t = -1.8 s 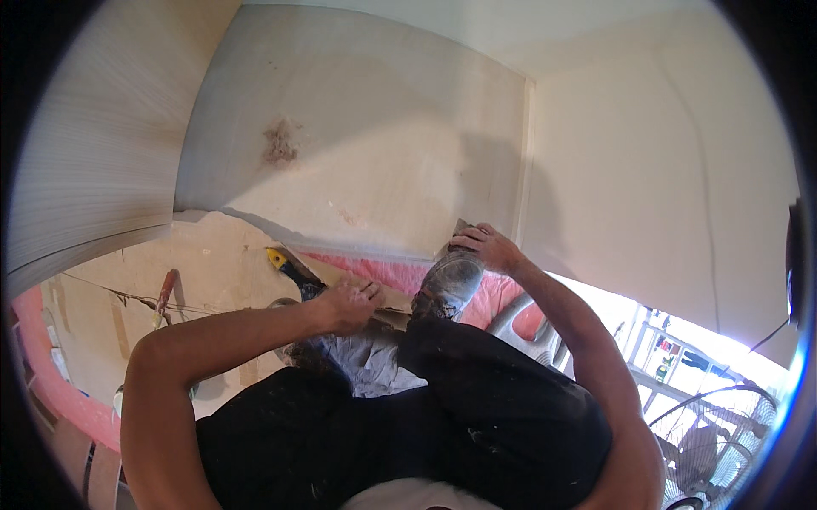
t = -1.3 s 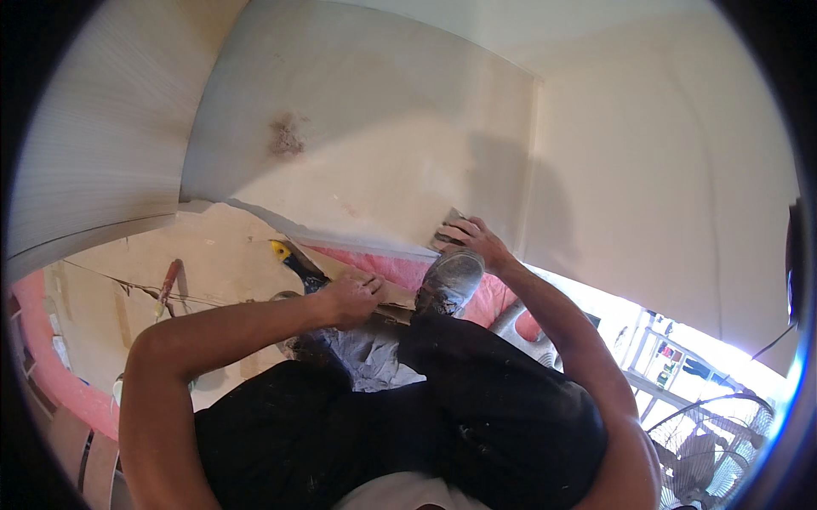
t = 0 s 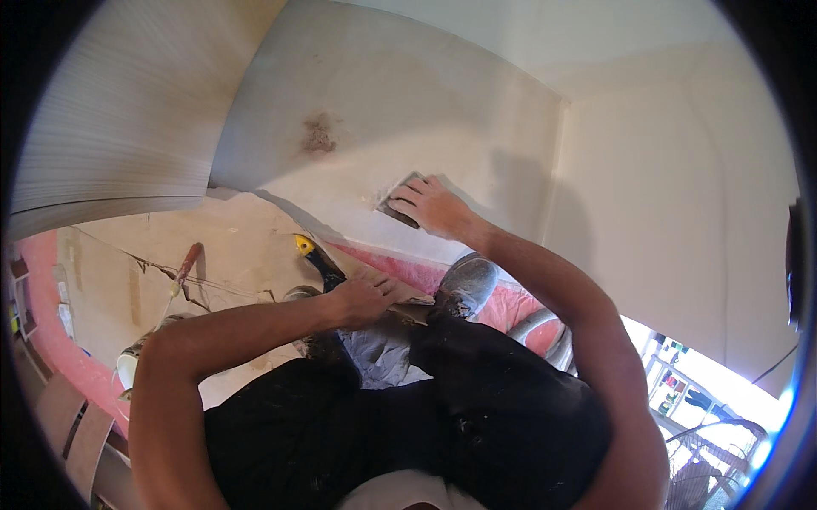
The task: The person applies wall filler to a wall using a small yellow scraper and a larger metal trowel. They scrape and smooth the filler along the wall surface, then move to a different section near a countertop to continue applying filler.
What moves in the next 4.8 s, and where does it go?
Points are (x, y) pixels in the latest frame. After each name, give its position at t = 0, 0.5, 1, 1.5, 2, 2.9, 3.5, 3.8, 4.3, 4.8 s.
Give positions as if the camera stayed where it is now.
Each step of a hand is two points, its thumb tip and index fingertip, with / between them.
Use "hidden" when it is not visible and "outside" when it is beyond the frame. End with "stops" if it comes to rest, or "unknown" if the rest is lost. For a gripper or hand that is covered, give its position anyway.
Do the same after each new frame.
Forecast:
flat metal scraper blade: (401, 200) (366, 173) (334, 172) (297, 174) (305, 163) (229, 185) (226, 163) (221, 185) (222, 178) (252, 154)
left hand: (375, 314)/(397, 292) (378, 308)/(393, 285) (370, 299)/(378, 274) (359, 297)/(366, 272) (362, 293)/(369, 272) (376, 303)/(377, 284) (313, 271)/(309, 246) stops
right hand: (412, 218)/(393, 208) (378, 189)/(372, 172) (345, 179)/(340, 166) (304, 183)/(304, 165) (306, 169)/(310, 148) (233, 188)/(235, 171) (234, 175)/(230, 175) (236, 191)/(238, 192) (221, 191)/(222, 190) (267, 168)/(263, 167)

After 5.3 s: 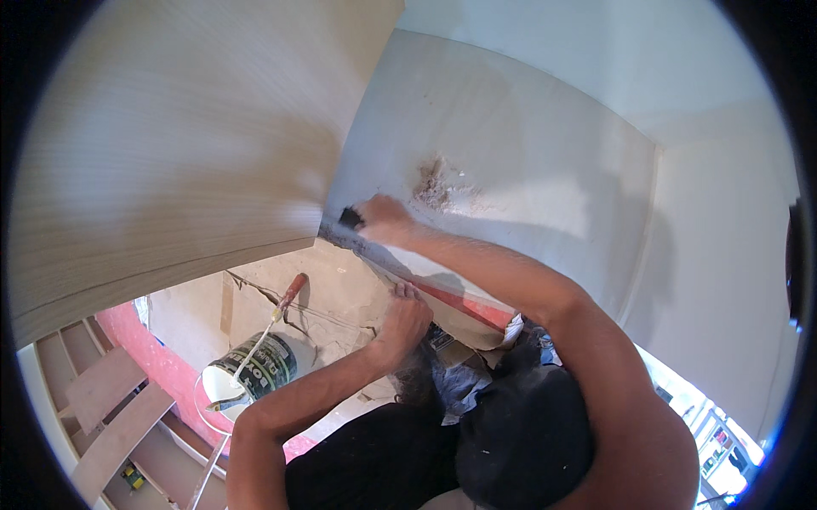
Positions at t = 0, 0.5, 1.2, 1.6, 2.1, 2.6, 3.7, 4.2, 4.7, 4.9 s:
flat metal scraper blade: (351, 219) (330, 234) (358, 253) (332, 227) (363, 224) (376, 236) (351, 218) (362, 232) (347, 204) (330, 202)
left hand: (418, 308)/(411, 293) (418, 314)/(412, 297) (415, 333)/(408, 313) (415, 324)/(407, 310) (418, 325)/(411, 311) (418, 322)/(411, 315) (419, 323)/(412, 313) (420, 328)/(413, 317) (418, 325)/(412, 304) (419, 326)/(412, 309)
right hand: (363, 228)/(361, 218) (343, 233)/(342, 223) (368, 257)/(372, 250) (340, 227)/(343, 219) (370, 238)/(370, 225) (388, 260)/(381, 246) (364, 229)/(360, 217) (369, 243)/(355, 238) (355, 215)/(342, 207) (336, 205)/(328, 203)

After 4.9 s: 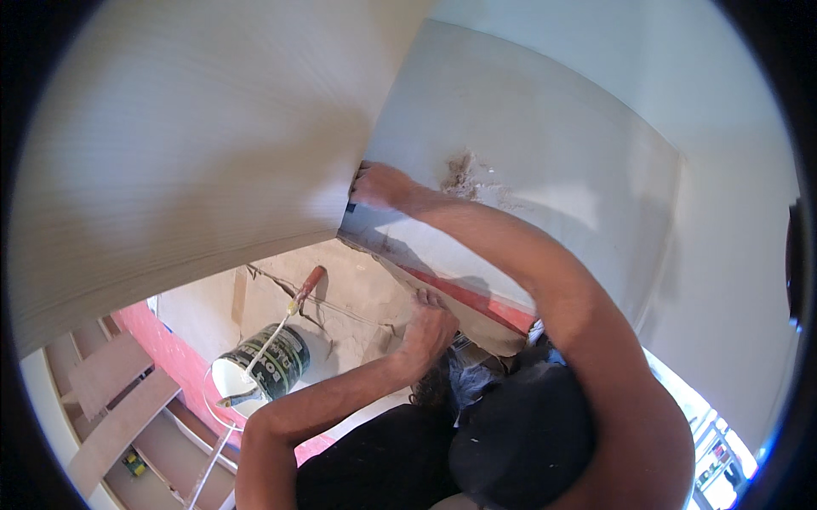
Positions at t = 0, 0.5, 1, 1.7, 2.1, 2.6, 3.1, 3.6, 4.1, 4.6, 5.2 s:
flat metal scraper blade: (354, 191) (422, 202) (423, 201) (445, 198) (472, 88) (440, 174) (486, 176) (447, 184) (501, 188) (631, 274) (608, 268)
paintbrush with black and yellow handle: hidden hidden (459, 325) (459, 325) (459, 325) (459, 325) (459, 325) (459, 325) (474, 342) (481, 349) (510, 361)
pile of dust and filler scrapings: (462, 176) (462, 176) (462, 176) (462, 176) (462, 176) (459, 195) (495, 197) (491, 190) stops
brown cardboard floor covering: (355, 300) (357, 297) (359, 290) stops
left hand: (440, 324)/(434, 305) (442, 317)/(436, 311) (460, 298)/(458, 300) (458, 302)/(455, 301) (459, 298)/(457, 294) (456, 299)/(454, 296) (492, 322)/(504, 303) (468, 350)/(481, 333) (447, 315)/(458, 298) (442, 339)/(445, 320) (454, 354)/(450, 334)
right hand: (360, 194)/(352, 192) (422, 186)/(422, 188) (435, 189)/(420, 192) (450, 185)/(443, 186) (495, 94)/(484, 89) (457, 176)/(446, 172) (500, 181)/(494, 169) (453, 196)/(450, 179) (510, 199)/(507, 175) (632, 271)/(639, 274) (605, 264)/(612, 261)

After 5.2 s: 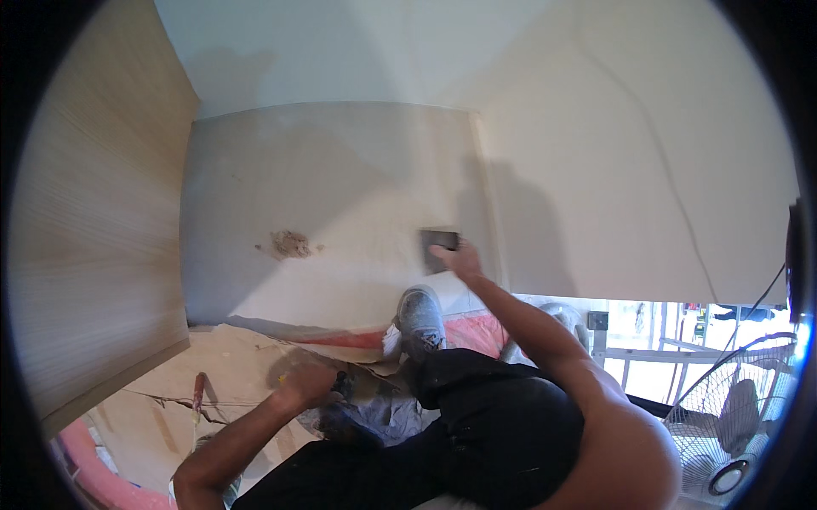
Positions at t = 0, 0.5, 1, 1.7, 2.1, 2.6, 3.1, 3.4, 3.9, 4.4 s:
flat metal scraper blade: (439, 250) (400, 268) (416, 272) (329, 239) (404, 211) (348, 200) (260, 227) (281, 281) (288, 300) (232, 307)
paintbrush with black and yellow handle: (342, 382) (342, 384) (314, 394) (317, 378) (289, 269) (239, 247) (219, 207) (251, 230) (269, 250) (240, 192)
left hand: (337, 397)/(325, 383) (337, 401)/(324, 385) (330, 397)/(315, 374) (306, 400)/(297, 376) (273, 295)/(267, 295) (247, 280)/(212, 251) (250, 263)/(256, 285) (256, 288)/(257, 310) (254, 311)/(256, 328) (218, 310)/(208, 305)
right hand: (432, 248)/(442, 241) (392, 272)/(400, 263) (407, 271)/(412, 263) (331, 237)/(338, 226) (405, 209)/(411, 196) (354, 204)/(344, 193) (293, 232)/(286, 223) (319, 274)/(266, 252) (308, 255)/(274, 237) (258, 210)/(248, 199)

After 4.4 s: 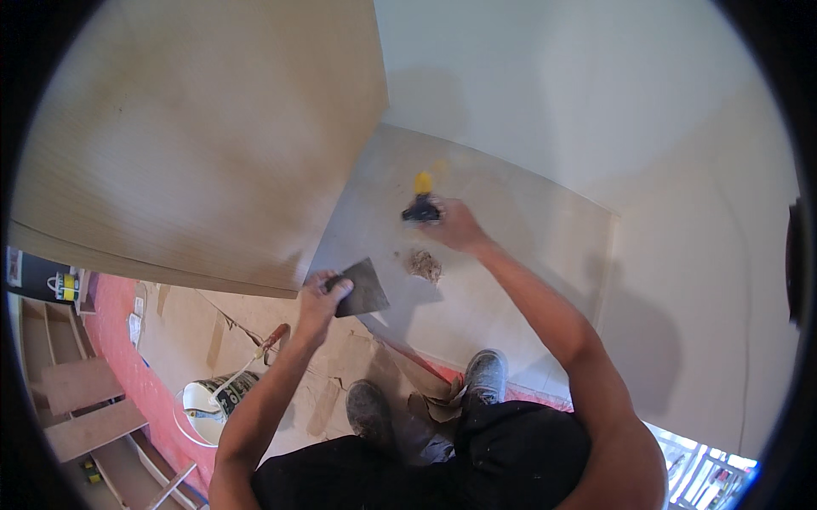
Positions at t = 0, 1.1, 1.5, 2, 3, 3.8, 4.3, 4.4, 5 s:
flat metal scraper blade: (359, 288) (421, 294) (424, 294) (413, 294) (423, 307) (439, 290) (451, 331) (421, 453) hidden
paintbrush with black and yellow handle: (423, 205) (437, 294) (437, 279) (489, 249) (469, 304) (550, 316) (570, 380) (548, 411) outside
pile of dust and filler scrapings: (423, 265) (424, 276) (429, 291) (413, 294) (423, 307) (438, 292) (446, 338) (409, 449) hidden
left hand: (346, 283)/(337, 275) (419, 299)/(416, 298) (421, 299)/(418, 294) (400, 300)/(398, 291) (411, 309)/(411, 297) (419, 298)/(420, 283) (406, 355)/(407, 320) (403, 485)/(401, 440) unknown
right hand: (420, 225)/(415, 211) (441, 305)/(428, 281) (440, 284)/(428, 264) (482, 256)/(475, 247) (467, 314)/(467, 299) (540, 320)/(540, 309) (564, 384)/(567, 383) (563, 417)/(565, 415) outside

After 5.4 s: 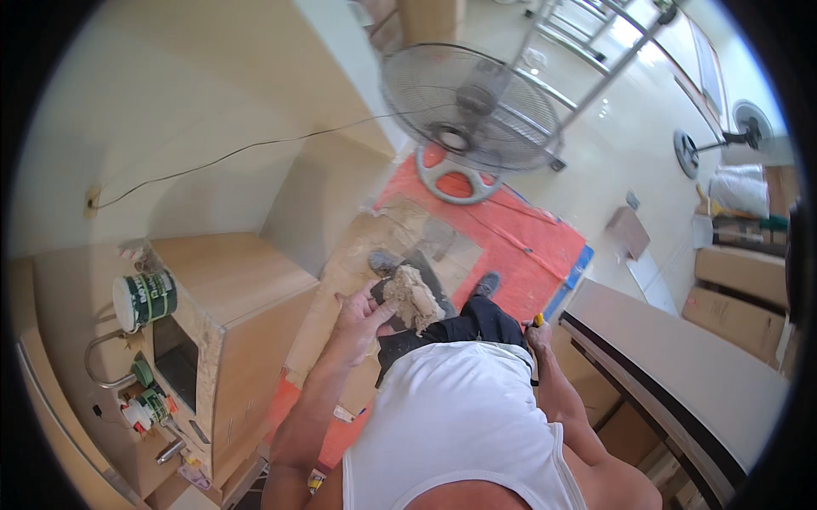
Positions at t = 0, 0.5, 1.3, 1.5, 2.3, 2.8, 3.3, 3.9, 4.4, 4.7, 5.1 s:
flat metal scraper blade: (408, 303) (570, 256) (681, 121) (694, 118) (738, 147) (759, 161) (755, 161) (757, 140) (703, 132) (697, 121) (681, 91)
paintbrush with black and yellow handle: (537, 323) (595, 324) (626, 297) (630, 265) hidden hidden hidden (757, 196) (719, 210) (719, 143) (686, 95)
pile of dust and filler scrapings: (412, 298) (569, 258) (680, 119) (694, 118) (739, 148) (759, 163) hidden hidden hidden hidden hidden
left hand: (393, 301)/(393, 280) (563, 257)/(558, 241) (678, 113)/(674, 110) (692, 112)/(690, 111) (737, 142)/(737, 143) (759, 159)/(759, 159) (754, 158)/(752, 158) (755, 136)/(753, 137) (701, 121)/(698, 126) (695, 117)/(695, 123) (680, 89)/(679, 92)
right hand: (530, 320)/(523, 322) (587, 327)/(585, 322) (625, 290)/(620, 300) (632, 261)/(627, 272) (709, 206)/(707, 206) (713, 204)/(711, 206) (722, 207)/(720, 212) (757, 195)/(758, 198) (717, 203)/(716, 208) (721, 142)/(720, 144) (690, 96)/(682, 95)

